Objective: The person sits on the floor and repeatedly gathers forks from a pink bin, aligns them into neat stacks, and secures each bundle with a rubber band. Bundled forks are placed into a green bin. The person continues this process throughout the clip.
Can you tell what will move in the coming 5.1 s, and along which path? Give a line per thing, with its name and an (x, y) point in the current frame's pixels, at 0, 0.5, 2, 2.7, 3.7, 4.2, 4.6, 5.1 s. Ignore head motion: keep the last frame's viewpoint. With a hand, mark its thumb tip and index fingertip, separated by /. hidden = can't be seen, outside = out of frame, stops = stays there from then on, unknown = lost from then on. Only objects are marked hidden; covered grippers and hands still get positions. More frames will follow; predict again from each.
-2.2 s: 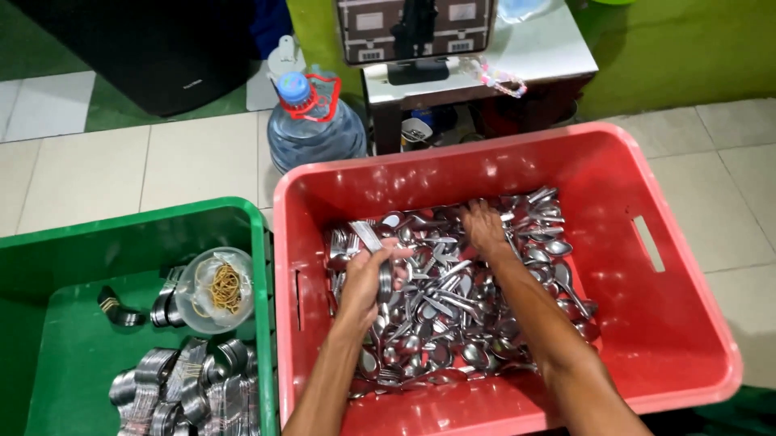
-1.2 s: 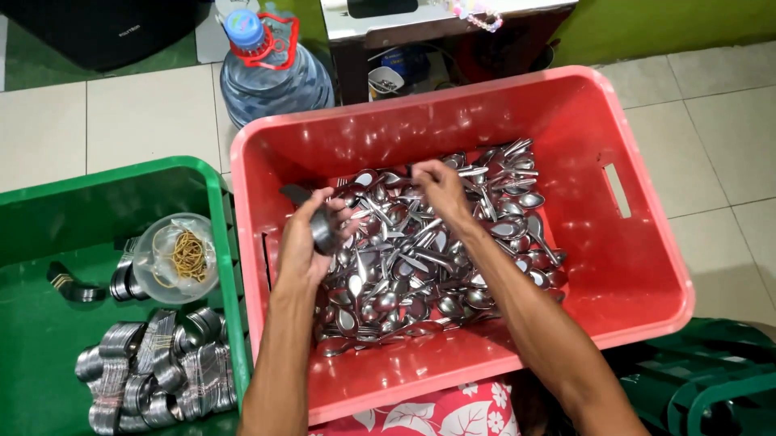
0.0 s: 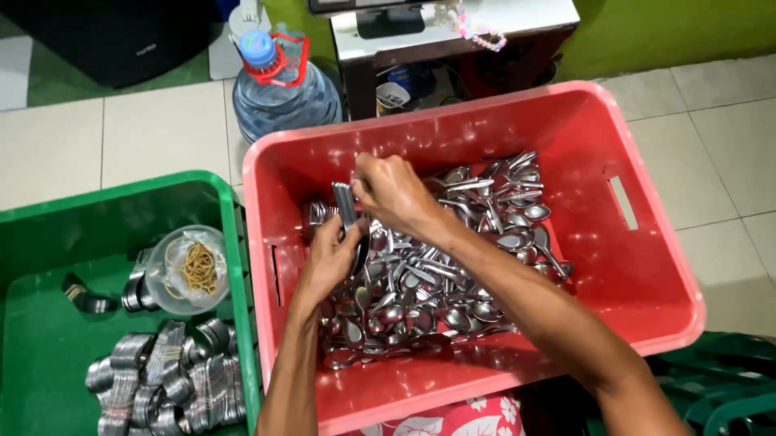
stack of metal spoons: (350, 220) (327, 223) (344, 224) (374, 232) (363, 229) (371, 224) (376, 223) (391, 235)
left hand: (362, 225)/(367, 221) (339, 207)/(351, 213) (367, 219)/(365, 224) (380, 254)/(373, 252) (376, 239)/(356, 228) (379, 239)/(366, 231) (384, 242)/(374, 234) (409, 254)/(399, 252)
right hand: (351, 187)/(358, 191) (370, 202)/(367, 195) (376, 240)/(376, 243) (417, 188)/(411, 200) (431, 240)/(424, 231) (442, 243)/(446, 242) (421, 211)/(423, 214) (398, 204)/(395, 217)

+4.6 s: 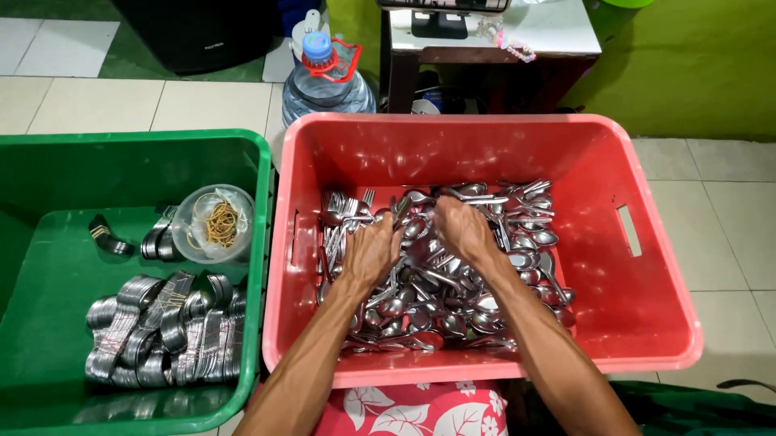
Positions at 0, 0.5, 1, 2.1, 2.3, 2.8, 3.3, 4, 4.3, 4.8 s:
stack of metal spoons: (396, 218) (410, 228) (386, 222) (407, 230) (390, 228) (383, 218) (373, 223) (361, 223) (391, 222) (410, 233)
left hand: (401, 236)/(393, 229) (424, 246)/(414, 246) (401, 236)/(400, 241) (421, 247)/(409, 248) (403, 241)/(401, 247) (391, 233)/(390, 230) (387, 239)/(387, 249) (378, 216)/(381, 223) (393, 242)/(390, 233) (422, 252)/(413, 251)
right hand: (437, 217)/(439, 221) (420, 202)/(415, 214) (445, 254)/(443, 246) (427, 203)/(417, 217) (434, 252)/(437, 252) (411, 284)/(416, 288) (399, 264)/(393, 262) (422, 289)/(427, 275) (426, 270)/(423, 271) (428, 217)/(422, 227)

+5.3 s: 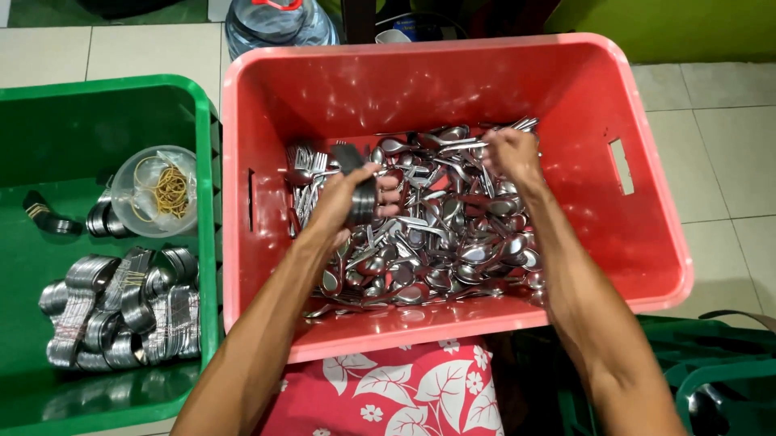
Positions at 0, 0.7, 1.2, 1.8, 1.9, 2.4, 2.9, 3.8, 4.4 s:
stack of metal spoons: (358, 184) (347, 179) (337, 173) (389, 182) (410, 193) (371, 169) (360, 177) (339, 169) (345, 166)
left hand: (374, 163)/(381, 169) (360, 167)/(365, 166) (340, 168)/(337, 172) (415, 209)/(408, 212) (417, 220)/(417, 230) (386, 183)/(388, 193) (381, 173)/(387, 181) (353, 154)/(362, 164) (361, 162)/(369, 169)
right hand: (491, 134)/(485, 141) (498, 205)/(505, 197) (382, 201)/(381, 192) (399, 137)/(406, 141) (402, 139)/(386, 158) (525, 190)/(525, 181) (546, 136)/(555, 123) (440, 158)/(439, 156) (464, 167)/(466, 172)

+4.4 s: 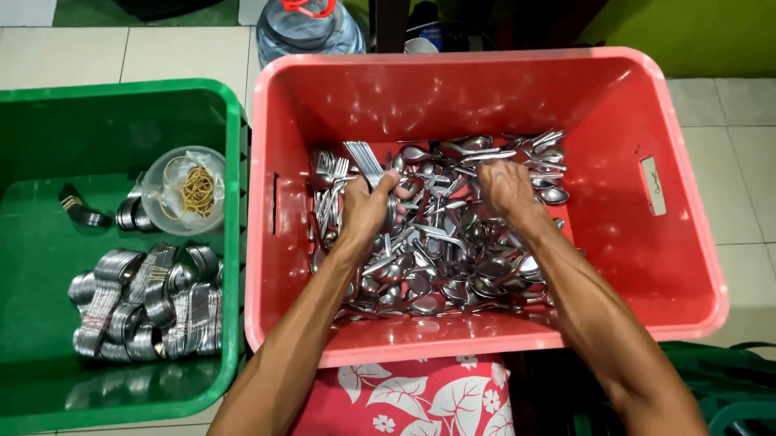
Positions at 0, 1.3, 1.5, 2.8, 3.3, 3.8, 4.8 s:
stack of metal spoons: (376, 179) (437, 223) (439, 229) (386, 222) (367, 224) (360, 217) (428, 271)
left hand: (392, 176)/(399, 183) (453, 238)/(453, 248) (459, 242)/(454, 256) (405, 216)/(414, 218) (384, 210)/(392, 205) (374, 179)/(386, 181) (429, 277)/(423, 281)
right hand: (489, 183)/(491, 188) (431, 146)/(429, 176) (440, 139)/(453, 177) (486, 203)/(480, 214) (459, 205)/(452, 200) (400, 219)/(386, 196) (460, 163)/(455, 220)

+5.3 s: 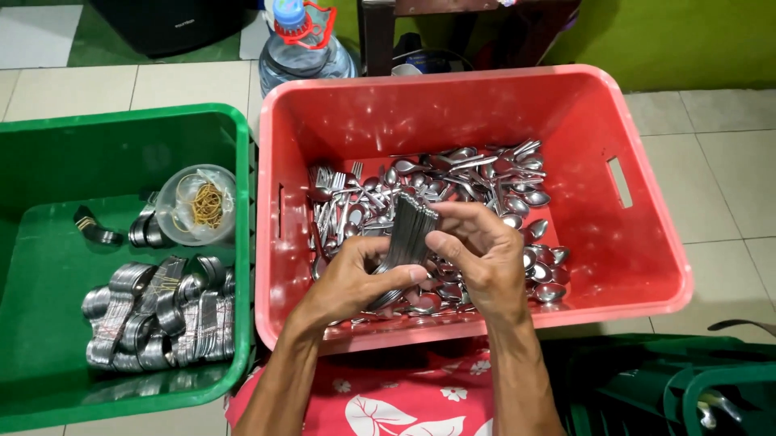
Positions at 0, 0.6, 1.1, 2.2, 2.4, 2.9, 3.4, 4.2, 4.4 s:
stack of metal spoons: (406, 242) (407, 242) (407, 248) (413, 252) (413, 254) (417, 256) (417, 259) stops
left hand: (422, 277)/(419, 279) (428, 276)/(423, 268) (425, 282)/(418, 276) (433, 280)/(428, 277) (432, 281)/(426, 279) (437, 283)/(434, 279) (439, 288)/(431, 285) (437, 291)/(433, 283) (435, 293)/(430, 285)
right hand: (431, 238)/(436, 205) (438, 235)/(448, 208) (437, 242)/(443, 220) (437, 242)/(442, 225) (440, 240)/(443, 223) (445, 240)/(443, 227) (448, 243)/(445, 233) stops

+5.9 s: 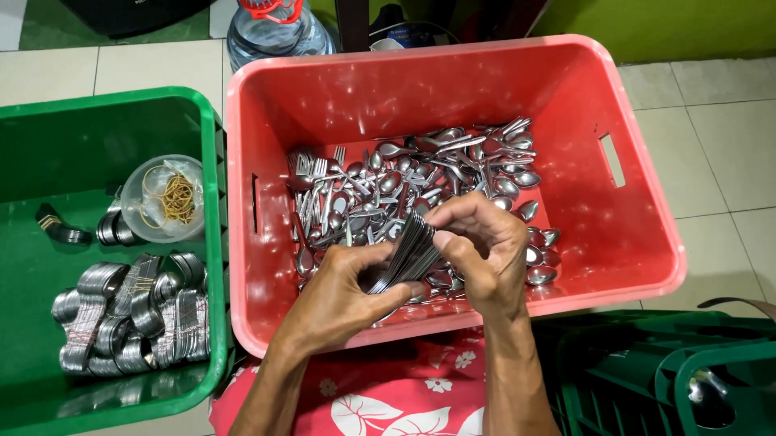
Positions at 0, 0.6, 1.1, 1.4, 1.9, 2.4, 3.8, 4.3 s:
stack of metal spoons: (409, 257) (408, 256) (409, 261) (410, 261) (411, 263) (413, 264) (470, 264) (435, 231)
left hand: (423, 287)/(424, 272) (419, 287)/(416, 279) (419, 288)/(416, 284) (413, 288)/(415, 282) (422, 292)/(417, 284) (422, 293)/(429, 266) (459, 246)/(447, 250) (454, 261)/(449, 258)
right hand: (436, 235)/(429, 223) (434, 232)/(424, 214) (435, 234)/(426, 225) (439, 232)/(427, 219) (433, 233)/(424, 221) (441, 234)/(428, 228) (505, 190)/(498, 180) (449, 187)/(445, 172)

